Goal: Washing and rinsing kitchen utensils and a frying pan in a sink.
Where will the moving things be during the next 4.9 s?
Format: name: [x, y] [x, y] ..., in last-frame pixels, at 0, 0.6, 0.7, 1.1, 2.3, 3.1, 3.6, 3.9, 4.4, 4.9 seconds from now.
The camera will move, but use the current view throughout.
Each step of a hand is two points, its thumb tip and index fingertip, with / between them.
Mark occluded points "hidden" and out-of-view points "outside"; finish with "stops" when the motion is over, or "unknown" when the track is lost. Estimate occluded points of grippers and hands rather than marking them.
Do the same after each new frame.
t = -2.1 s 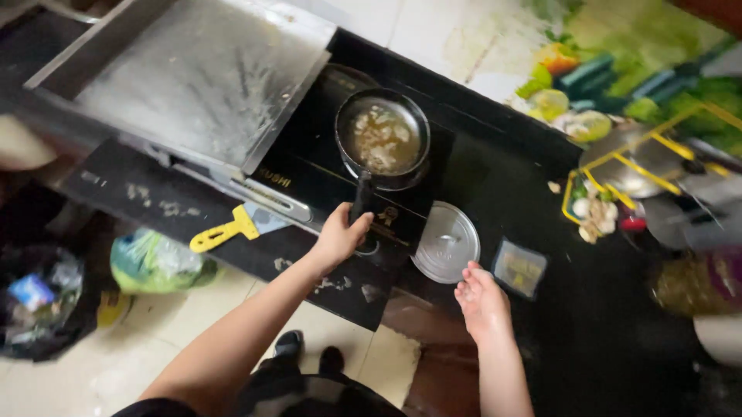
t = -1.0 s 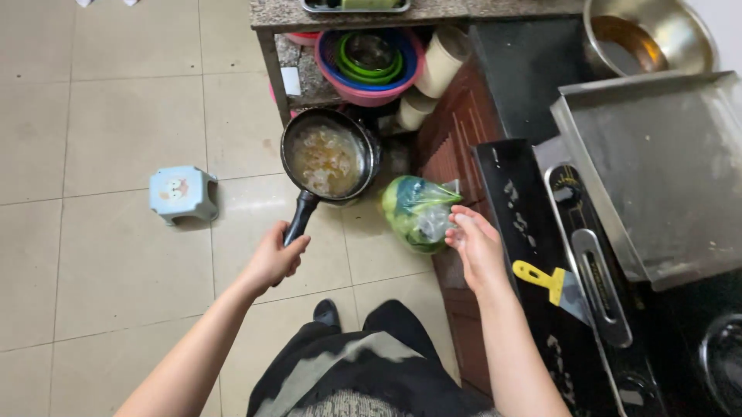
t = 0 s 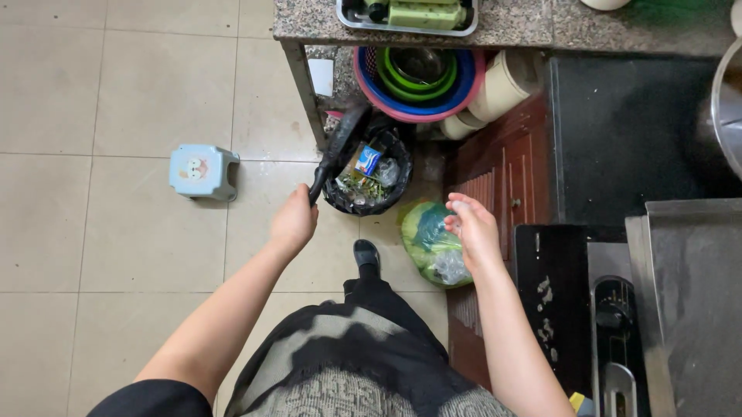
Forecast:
small black frying pan: [345, 139] [356, 133] [359, 132] [365, 129] [290, 127] outside outside outside outside outside
left hand: [313, 207]/[307, 201] [308, 201]/[306, 190] [307, 200]/[305, 189] [303, 196]/[304, 185] [282, 213]/[289, 203] outside outside outside outside outside
right hand: [455, 203]/[452, 194] [444, 186]/[441, 178] [443, 186]/[440, 178] [442, 185]/[439, 178] [395, 153]/[392, 147] outside outside outside outside outside

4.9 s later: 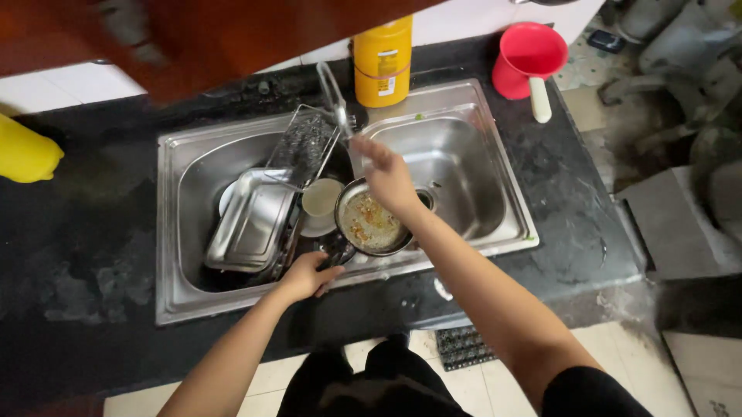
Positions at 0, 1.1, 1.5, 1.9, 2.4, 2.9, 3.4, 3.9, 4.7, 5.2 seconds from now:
small black frying pan: [374, 217] [367, 192] [365, 191] [367, 191] [370, 195] [372, 194] [372, 192] [377, 189] [373, 191] [368, 190]
chrome gooseneck faucet: [330, 88] [302, 90] [309, 82] [335, 82] [335, 82] [335, 82] [335, 82] [335, 82] [335, 82] [341, 114]
beige dishcloth: hidden [414, 209] [414, 209] [414, 209] [409, 204] [480, 132] [454, 96] [456, 104] stops
left hand: [339, 272]/[332, 274] [338, 239]/[329, 254] [339, 240]/[329, 257] [339, 239]/[331, 255] [343, 248]/[339, 256] [344, 248]/[335, 257] [344, 241]/[333, 251] [349, 239]/[335, 246] [345, 236]/[334, 244] [340, 238]/[333, 252]
right hand: [368, 167]/[358, 140] [337, 115]/[334, 109] [336, 116]/[332, 108] [363, 121]/[367, 113] [397, 236]/[398, 235] [471, 150]/[482, 130] [449, 116]/[450, 110] [345, 180]/[350, 188] [363, 120]/[362, 114] [347, 114]/[347, 121]

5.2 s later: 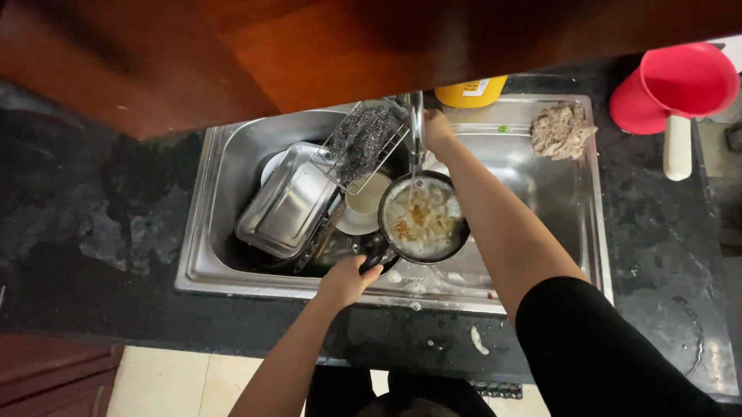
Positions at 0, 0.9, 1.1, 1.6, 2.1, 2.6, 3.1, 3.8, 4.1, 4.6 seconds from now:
small black frying pan: [424, 217] [424, 221] [423, 221] [424, 219] [426, 218] [412, 212] [422, 223] [430, 231] stops
chrome gooseneck faucet: [416, 122] [412, 107] stops
steel wool scrubber: [368, 130] [358, 108] [376, 104] [453, 206] [427, 243] [422, 201] [408, 239] [431, 209] [425, 214] [442, 220]
left hand: [379, 266]/[366, 276] [380, 275]/[366, 278] [381, 276]/[367, 285] [385, 268]/[365, 264] [388, 267]/[367, 269] [381, 276]/[362, 276] [385, 275]/[375, 280] [400, 272]/[383, 260] [401, 273]/[384, 260] [406, 271]/[389, 256]
right hand: [420, 114]/[418, 121] [366, 130]/[369, 103] [381, 130]/[397, 105] [449, 213]/[460, 195] [418, 256]/[419, 255] [401, 214]/[404, 205] [407, 249]/[406, 233] [422, 216]/[427, 211] [417, 220]/[418, 216] [434, 231]/[438, 229]

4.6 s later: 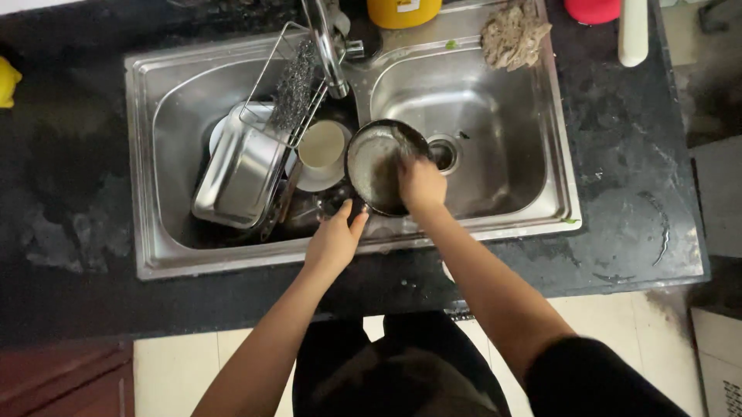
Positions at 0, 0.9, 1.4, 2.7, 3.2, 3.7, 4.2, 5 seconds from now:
small black frying pan: [390, 168] [395, 171] [394, 168] [397, 171] [395, 172] [395, 181] [403, 176] [398, 170]
steel wool scrubber: [402, 159] [401, 162] [376, 187] [399, 140] [387, 139] [385, 135] [426, 161] [406, 150]
right hand: [394, 171]/[399, 168] [398, 166]/[398, 163] [376, 182]/[376, 183] [400, 145]/[399, 144] [385, 138]/[382, 150] [379, 132]/[383, 133] [430, 176]/[429, 182] [403, 156]/[404, 153]

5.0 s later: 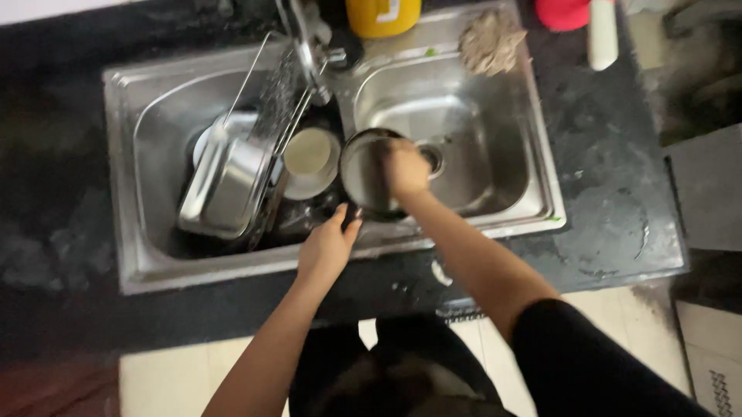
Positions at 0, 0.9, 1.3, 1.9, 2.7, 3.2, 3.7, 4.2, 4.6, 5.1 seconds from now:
small black frying pan: [380, 174] [378, 174] [384, 176] [417, 152] [389, 160] [384, 171] stops
beige dishcloth: [492, 44] [492, 44] [492, 44] [492, 44] [428, 104] [376, 185] [367, 182] [351, 159] [354, 175] [349, 162]
steel wool scrubber: [388, 154] [357, 174] [275, 64] [273, 85] stops
left hand: [355, 226]/[341, 213] [350, 228]/[340, 215] [357, 248]/[345, 231] [363, 229]/[359, 202] [344, 230]/[346, 231] [345, 237]/[337, 229] [341, 233]/[332, 221] [342, 232]/[333, 219] [347, 235]/[336, 218] [346, 239]/[337, 221]
right hand: [386, 160]/[386, 157] [350, 177]/[347, 166] [259, 78]/[277, 60] [473, 105]/[487, 83] [426, 112]/[435, 79] [359, 197]/[357, 189] [361, 190]/[359, 185] [352, 170]/[359, 155] [351, 180]/[361, 169] [345, 165]/[356, 159]

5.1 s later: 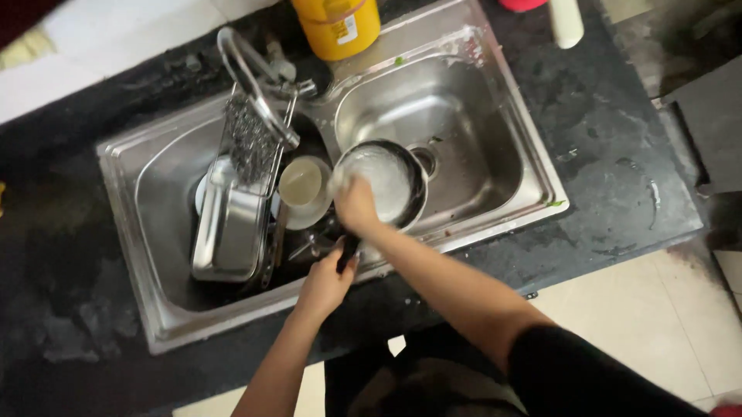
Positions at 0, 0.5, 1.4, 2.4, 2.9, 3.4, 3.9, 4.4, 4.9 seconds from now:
small black frying pan: [380, 185] [389, 179] [461, 119] [390, 120] [394, 163] [368, 170] [361, 207] [357, 189] [354, 160]
chrome gooseneck faucet: [243, 79] [243, 79] [243, 79] [243, 79] [243, 79] [267, 69] [304, 30] [307, 35] [281, 52]
beige dishcloth: [343, 183] [378, 198] [423, 226] [433, 229] [474, 194] [428, 223] [428, 223] [428, 223] [418, 229]
left hand: [352, 266]/[342, 248] [372, 259]/[358, 250] [399, 211]/[407, 237] [413, 162]/[419, 174] [373, 236]/[367, 242] [371, 242]/[365, 232] [350, 290]/[342, 266] [362, 234]/[365, 239] [346, 172]/[355, 168]
right hand: [339, 187]/[350, 179] [372, 207]/[380, 197] [428, 198]/[408, 221] [430, 250]/[439, 223] [451, 173]/[469, 169] [327, 103]/[335, 101] [320, 89]/[315, 91] [328, 90]/[326, 83] [428, 203]/[437, 181]

